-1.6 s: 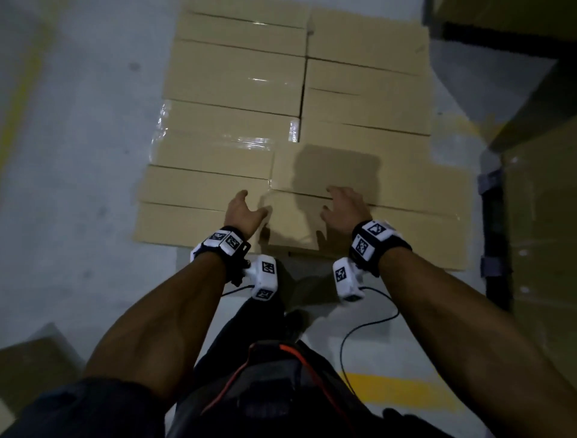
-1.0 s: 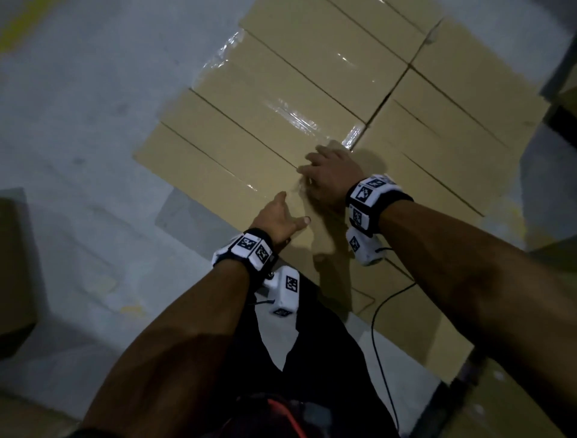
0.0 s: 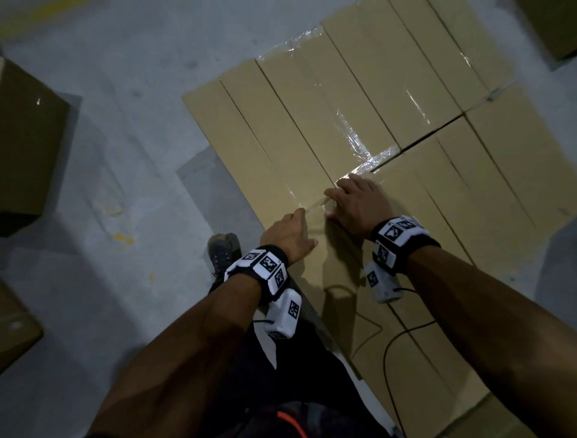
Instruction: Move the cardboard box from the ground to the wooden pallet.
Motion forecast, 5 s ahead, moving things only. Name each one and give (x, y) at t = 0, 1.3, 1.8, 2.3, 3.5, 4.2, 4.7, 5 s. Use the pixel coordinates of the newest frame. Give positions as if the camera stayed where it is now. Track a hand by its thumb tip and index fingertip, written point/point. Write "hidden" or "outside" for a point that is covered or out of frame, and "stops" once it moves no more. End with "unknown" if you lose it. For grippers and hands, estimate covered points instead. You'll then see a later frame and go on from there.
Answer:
cardboard box with a gapped taped seam: (383, 298) (379, 300) (381, 303) (387, 308) (377, 348) (377, 348) (373, 298) (382, 282)
left hand: (317, 240)/(303, 212) (323, 268)/(281, 262) (356, 309)/(297, 296) (362, 317)/(307, 296) (264, 365)/(269, 329) (261, 358)/(264, 323) (272, 275)/(265, 250) (285, 258)/(280, 233)
right hand: (329, 211)/(328, 189) (388, 247)/(410, 233) (398, 267)/(421, 239) (404, 272)/(429, 242) (336, 396)/(361, 370) (331, 436)/(354, 428) (353, 385)/(373, 406) (362, 367)/(380, 388)

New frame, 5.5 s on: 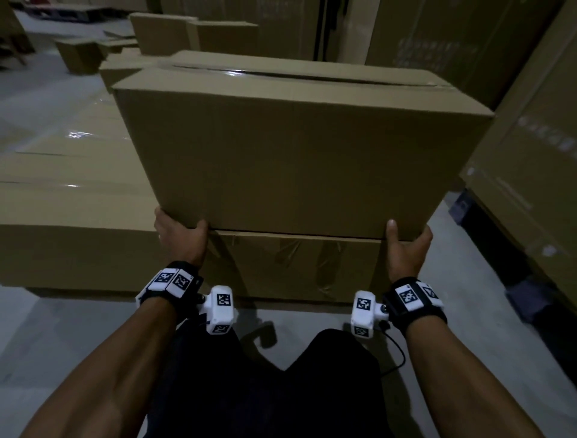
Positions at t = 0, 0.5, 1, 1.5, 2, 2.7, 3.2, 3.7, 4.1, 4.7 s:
cardboard box with a gapped taped seam: (302, 149) (299, 150) (300, 149) (302, 150) (313, 164) (313, 164) (313, 164) hidden hidden hidden
left hand: (201, 220)/(158, 206) (207, 227)/(161, 213) (205, 232)/(159, 216) (205, 232)/(159, 218) (194, 203)/(172, 194) outside unknown
right hand: (393, 221)/(424, 221) (392, 231)/(426, 231) (390, 236)/(426, 233) (393, 238)/(429, 236) (381, 223)/(395, 229) outside/(69, 38) outside outside outside outside

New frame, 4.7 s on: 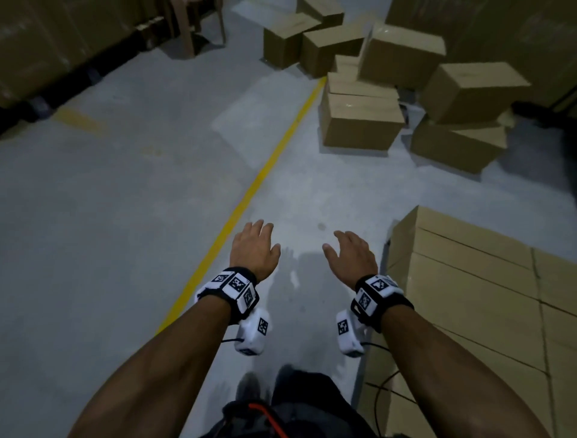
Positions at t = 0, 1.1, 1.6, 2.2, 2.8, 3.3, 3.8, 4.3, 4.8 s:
cardboard box with shiny clear tape: (362, 122) (362, 122) (362, 122) (362, 122) (369, 117) (367, 128) (370, 129) (400, 113) (436, 64)
left hand: (275, 247)/(266, 227) (356, 66)/(352, 64) (376, 43)/(375, 41) (386, 46)/(386, 46) (363, 90)/(365, 90) (366, 101)/(369, 98) (370, 108)/(379, 100) (400, 87)/(413, 80) (433, 27)/(459, 18)
right hand: (326, 246)/(337, 234) (388, 71)/(395, 75) (401, 52)/(407, 59) (399, 66)/(403, 75) (368, 115)/(368, 121) (367, 128)/(368, 136) (368, 125)/(379, 139) (401, 99)/(420, 112) (425, 39)/(446, 44)

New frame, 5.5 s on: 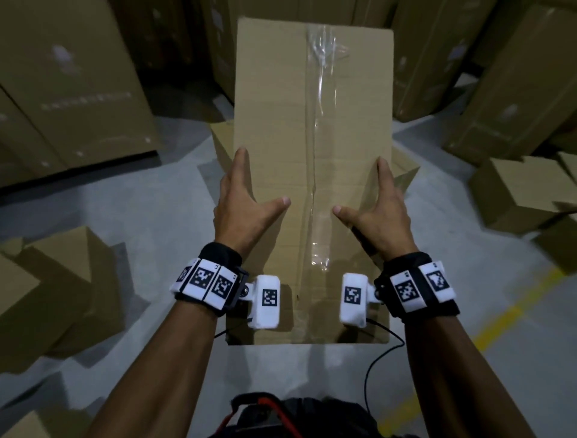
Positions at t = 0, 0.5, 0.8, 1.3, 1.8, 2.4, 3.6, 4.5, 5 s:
cardboard box with shiny clear tape: (313, 181) (386, 160) (384, 155) (377, 120) (367, 111) (361, 113) (340, 115) (330, 116) (330, 115)
left hand: (290, 195)/(241, 144) (377, 159)/(341, 116) (375, 143)/(347, 111) (368, 107)/(345, 84) (366, 97)/(341, 82) (361, 97)/(336, 89) (338, 96)/(317, 91) (329, 107)/(313, 103) (339, 115)/(327, 110)
right hand: (339, 204)/(388, 157) (421, 167)/(461, 128) (410, 147)/(440, 117) (396, 109)/(420, 86) (388, 96)/(396, 78) (380, 97)/(381, 82) (353, 98)/(355, 90) (346, 105)/(345, 96) (352, 111)/(350, 106)

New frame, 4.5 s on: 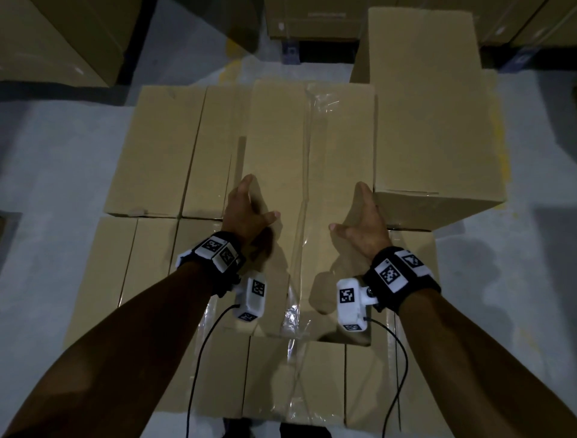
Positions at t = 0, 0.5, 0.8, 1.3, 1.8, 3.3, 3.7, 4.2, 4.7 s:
cardboard box with shiny clear tape: (307, 208) (309, 203) (311, 187) (307, 192) (307, 186) (307, 115) (307, 113) (307, 113) (315, 129)
left hand: (276, 213)/(247, 177) (283, 252)/(274, 213) (308, 318)/(297, 252) (301, 327)/(307, 264) (298, 313)/(309, 256) (305, 200)/(303, 171) (307, 195)/(304, 167) (308, 192)/(311, 159) (269, 262)/(261, 246)
right hand: (333, 226)/(364, 184) (336, 252)/(356, 221) (356, 256)/(370, 236) (384, 211)/(395, 172) (378, 193)/(390, 160) (359, 198)/(390, 158) (360, 195)/(391, 158) (363, 199)/(390, 158) (339, 278)/(350, 250)

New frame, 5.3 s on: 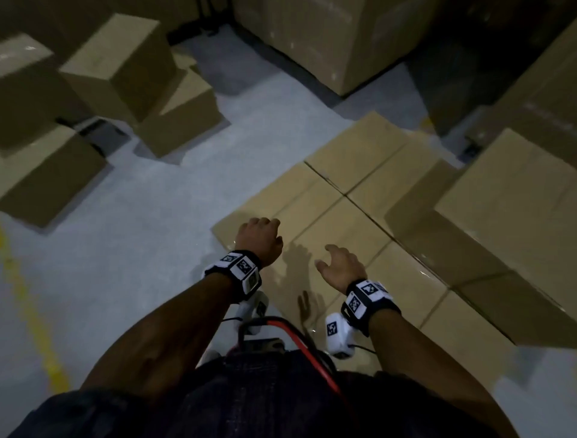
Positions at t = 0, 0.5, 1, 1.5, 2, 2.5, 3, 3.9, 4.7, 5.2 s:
plain cardboard box with a thin seam: (122, 65) (122, 65) (122, 65) (122, 65) (122, 65) (122, 65) (122, 65) (124, 63) (64, 19) (11, 15)
left hand: (278, 237)/(273, 224) (108, 232)/(104, 217) (19, 173)/(9, 164) outside (18, 16)/(18, 14) outside/(50, 2) (87, 19)/(84, 21) (100, 47)/(97, 36) outside outside
right hand: (316, 262)/(326, 246) (163, 234)/(179, 216) (69, 158)/(86, 146) (51, 70)/(67, 68) (53, 18)/(70, 15) (91, 6)/(108, 7) (112, 30)/(132, 33) (118, 51)/(143, 43) (36, 5)/outside outside

